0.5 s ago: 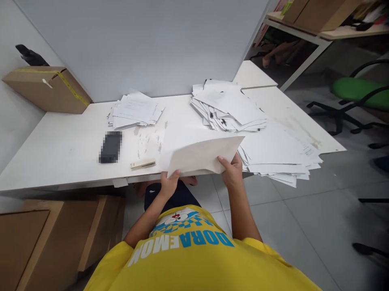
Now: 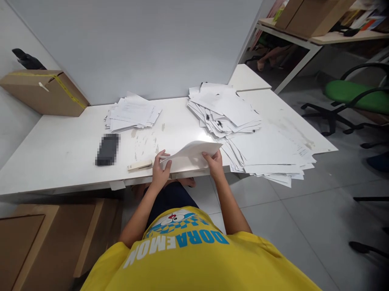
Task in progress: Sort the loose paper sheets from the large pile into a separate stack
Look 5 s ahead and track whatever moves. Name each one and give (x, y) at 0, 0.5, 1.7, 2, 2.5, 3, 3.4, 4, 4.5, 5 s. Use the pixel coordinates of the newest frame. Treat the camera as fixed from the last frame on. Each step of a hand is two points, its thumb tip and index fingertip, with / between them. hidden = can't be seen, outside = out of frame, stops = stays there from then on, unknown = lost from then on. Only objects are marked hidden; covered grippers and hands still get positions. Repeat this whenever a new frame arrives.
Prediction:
blank white paper sheets: (190, 156) (193, 160) (194, 153) (186, 173) (177, 174) (176, 176) (176, 176) (155, 121) (132, 117) (132, 117)
left hand: (170, 161)/(164, 152) (184, 177)/(182, 176) (176, 152)/(171, 148) (156, 176)/(153, 166) (144, 180)/(143, 164) (147, 174)/(150, 162) (151, 172)/(152, 164) (148, 176)/(151, 164) (146, 175)/(147, 163) (148, 172)/(145, 160)
right hand: (204, 152)/(206, 143) (201, 149)/(202, 144) (208, 155)/(209, 153) (203, 172)/(202, 168) (193, 173)/(193, 169) (193, 175)/(192, 170) (191, 173)/(191, 169) (169, 129)/(170, 123) (175, 135)/(176, 128) (222, 113)/(228, 108)

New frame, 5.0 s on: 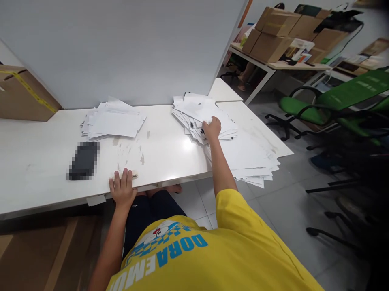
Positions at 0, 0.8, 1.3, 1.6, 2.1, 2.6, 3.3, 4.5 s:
paper sheets with printed paragraphs: (210, 116) (198, 114) (195, 112) (195, 109) (196, 116) (183, 144) (173, 153) (176, 157)
left hand: (133, 183)/(130, 171) (133, 185)/(131, 173) (132, 186)/(131, 173) (133, 186)/(131, 173) (145, 193)/(149, 184) (176, 144)/(178, 141) (171, 153)/(168, 151) (159, 162)/(156, 160)
right hand: (205, 123)/(210, 118) (200, 123)/(202, 120) (201, 123)/(202, 121) (205, 121)/(203, 122) (208, 130)/(206, 132) (205, 159)/(202, 162) (203, 124)/(199, 122) (191, 153)/(192, 149)

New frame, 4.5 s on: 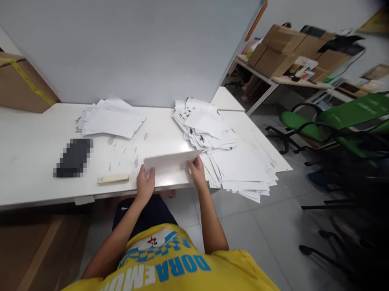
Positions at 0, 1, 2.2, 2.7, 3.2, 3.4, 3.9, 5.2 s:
paper sheets with printed paragraphs: (172, 164) (155, 190) (153, 193) (151, 195) (150, 194) (149, 195) (151, 167) (115, 119)
cream stapler: (114, 179) (118, 181) (120, 181) (119, 182) (121, 182) (121, 182) (121, 181) (118, 178)
left hand: (154, 168)/(151, 164) (119, 193)/(128, 175) (122, 192)/(129, 173) (123, 196)/(131, 176) (126, 189)/(133, 176) (126, 189)/(133, 176) (125, 191)/(131, 176) (126, 187)/(128, 171)
right hand: (189, 161)/(189, 157) (181, 189)/(183, 177) (181, 189)/(182, 174) (179, 189)/(180, 176) (177, 188)/(177, 176) (177, 188)/(177, 177) (181, 162)/(182, 150) (183, 151)/(187, 143)

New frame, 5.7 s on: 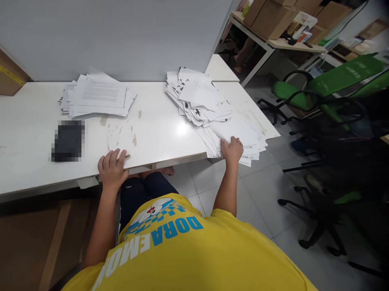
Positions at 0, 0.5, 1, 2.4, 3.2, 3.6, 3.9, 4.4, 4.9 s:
paper sheets with printed tables: (234, 133) (234, 133) (235, 134) (232, 132) (239, 129) (267, 106) (194, 139) (163, 147) (163, 139)
cream stapler: (115, 159) (115, 159) (117, 154) (118, 150) (118, 149) (115, 153) stops
left hand: (126, 167)/(125, 151) (126, 167)/(125, 151) (131, 170)/(131, 153) (119, 146)/(119, 147) (114, 143)/(119, 143) (138, 157)/(139, 146) (141, 154)/(153, 138) (142, 148)/(142, 145) (136, 136)/(133, 128)
right hand: (223, 141)/(232, 137) (227, 143)/(231, 138) (225, 144)/(231, 137) (229, 145)/(229, 140) (240, 142)/(236, 140) (274, 139)/(262, 125) (207, 143)/(201, 137) (187, 147)/(185, 139) (181, 142)/(181, 138)

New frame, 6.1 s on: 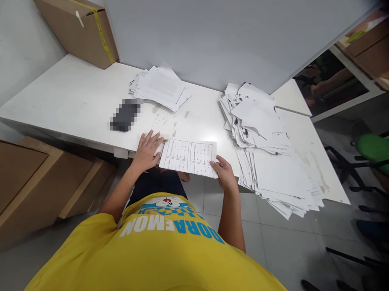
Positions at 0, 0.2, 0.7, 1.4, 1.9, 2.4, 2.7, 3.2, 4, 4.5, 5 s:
paper sheets with printed tables: (189, 157) (188, 157) (187, 159) (165, 93) (158, 85) stops
paper sheet with dense print: hidden hidden hidden hidden hidden (266, 110) (261, 109) (270, 107) (218, 157) (272, 155) (265, 154)
plain white paper sheet: hidden hidden hidden hidden hidden hidden hidden hidden hidden (213, 157) (204, 152)
paper sheet with faint print: hidden hidden hidden hidden hidden hidden hidden hidden (193, 149) (192, 151) (172, 128)
cream stapler: (156, 138) (156, 138) (153, 140) (151, 145) (155, 145) (162, 135) (162, 135) stops
left hand: (160, 152)/(165, 138) (158, 149)/(165, 138) (156, 145)/(165, 142) (155, 148)/(164, 144) (154, 146)/(163, 143) (155, 140)/(162, 135) (155, 140)/(162, 135) (155, 142)/(162, 136) (192, 176)/(203, 167) (188, 167)/(194, 165) (162, 146)/(165, 152)
right hand: (210, 159)/(209, 156) (209, 159)/(208, 155) (208, 162)/(208, 158) (181, 109)/(186, 111) (178, 131)/(177, 127) (225, 133)/(222, 130) (249, 124)/(253, 119) (280, 133)/(272, 131) (237, 162)/(234, 171) (266, 166)/(278, 164) (207, 174)/(205, 160)

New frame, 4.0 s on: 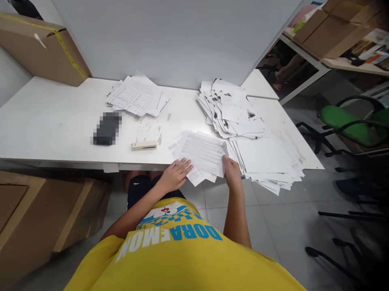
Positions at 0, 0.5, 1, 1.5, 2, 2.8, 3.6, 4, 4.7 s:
paper sheet with dense print: (205, 153) (252, 142) (244, 142) (244, 142) hidden hidden hidden hidden hidden
plain white paper sheet: hidden (201, 154) (192, 151) (268, 147) (244, 147) stops
paper sheet with faint print: (181, 150) (180, 152) (156, 134) (137, 146) (146, 148) (165, 152) (165, 152) (174, 153) (179, 158)
left hand: (186, 176)/(194, 166) (180, 169)/(185, 165) (149, 153)/(154, 158) (133, 152)/(126, 147) (146, 155)/(140, 148) (162, 162)/(159, 155) (163, 162)/(159, 155) (162, 163)/(159, 157) (160, 172)/(152, 166)
right hand: (224, 154)/(223, 162) (249, 152)/(259, 148) (200, 171)/(195, 158) (252, 156)/(257, 157) (250, 154)/(266, 153) (197, 161)/(185, 157) (189, 163)/(184, 161) (196, 162)/(193, 156) (198, 160)/(194, 156)

